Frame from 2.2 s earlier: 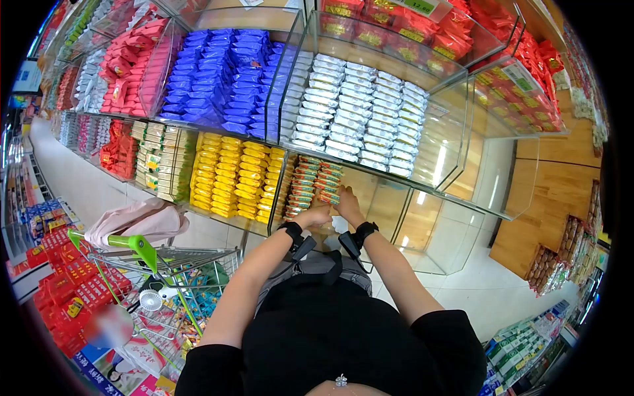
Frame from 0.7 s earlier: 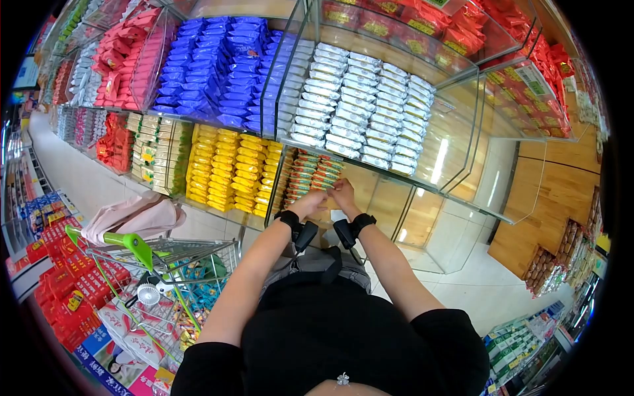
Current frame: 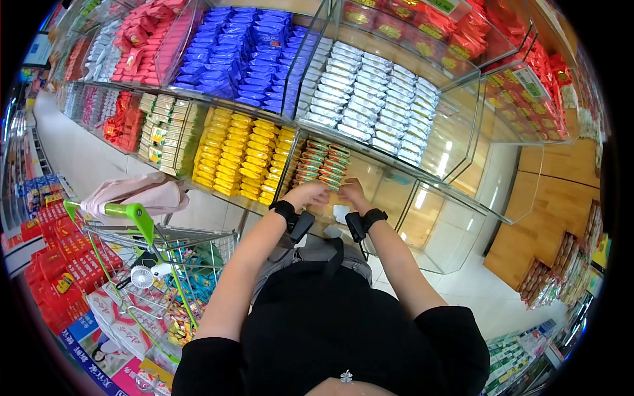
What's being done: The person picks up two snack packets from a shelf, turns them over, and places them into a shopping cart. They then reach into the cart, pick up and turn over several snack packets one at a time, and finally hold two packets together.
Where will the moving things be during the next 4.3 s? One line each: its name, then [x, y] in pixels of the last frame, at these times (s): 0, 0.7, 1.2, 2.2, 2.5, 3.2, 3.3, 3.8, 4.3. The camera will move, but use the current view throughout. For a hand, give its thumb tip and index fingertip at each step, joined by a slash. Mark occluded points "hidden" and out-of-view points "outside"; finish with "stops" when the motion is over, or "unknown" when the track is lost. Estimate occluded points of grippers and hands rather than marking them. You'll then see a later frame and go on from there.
left hand: [328, 186]/[329, 191] [237, 246]/[247, 231] [179, 319]/[177, 305] [184, 361]/[180, 354] [190, 360]/[186, 355] [188, 355]/[186, 352] [186, 351]/[186, 348] [184, 337]/[184, 336] [185, 333]/[186, 333]
right hand: [337, 186]/[345, 178] [289, 212]/[291, 207] [194, 298]/[192, 293] [182, 358]/[182, 355] [183, 355]/[182, 353] [181, 347]/[181, 345] stops

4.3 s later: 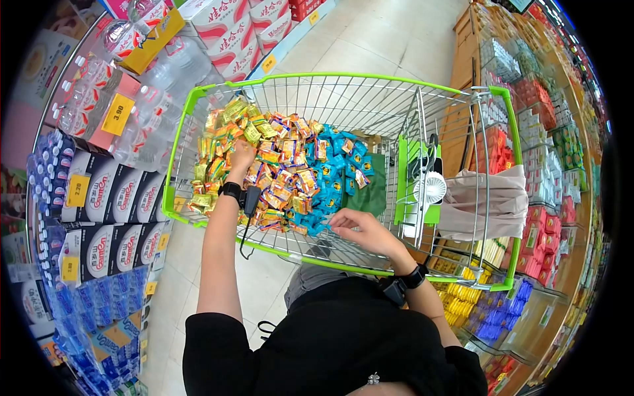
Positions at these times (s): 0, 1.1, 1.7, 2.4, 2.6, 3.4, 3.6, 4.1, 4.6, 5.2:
orange and yellow snack packet: hidden hidden [249, 146] [306, 182] [329, 199] [379, 224] stops
orange, yellow and green snack packet: hidden hidden [231, 134] [250, 149] [273, 171] [336, 185] [338, 185] [334, 184] stops
left hand: [255, 144]/[249, 142] [253, 153]/[252, 133] [252, 149]/[243, 132] [284, 179]/[249, 148] [308, 201]/[271, 167] [355, 228]/[329, 181] [358, 229]/[335, 184] [351, 226]/[331, 184] [349, 226]/[330, 183] [351, 220]/[331, 183]
right hand: [337, 228]/[334, 223] [344, 228]/[341, 223] [345, 230]/[342, 224] [345, 215]/[347, 194] [347, 219]/[356, 187] [397, 218]/[401, 198] stops

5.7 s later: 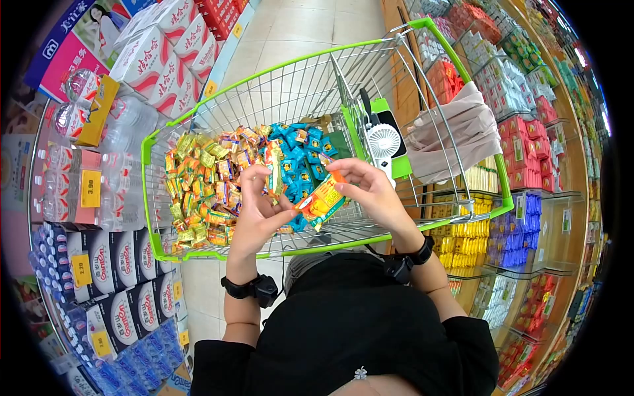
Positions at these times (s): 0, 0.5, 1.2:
orange and yellow snack packet: [321, 200] [319, 199] [325, 184]
left hand: [294, 208]/[263, 168] [297, 212]/[269, 164] [310, 200]/[272, 158]
right hand: [337, 185]/[330, 166] [338, 186]/[329, 168] [344, 175]/[340, 156]

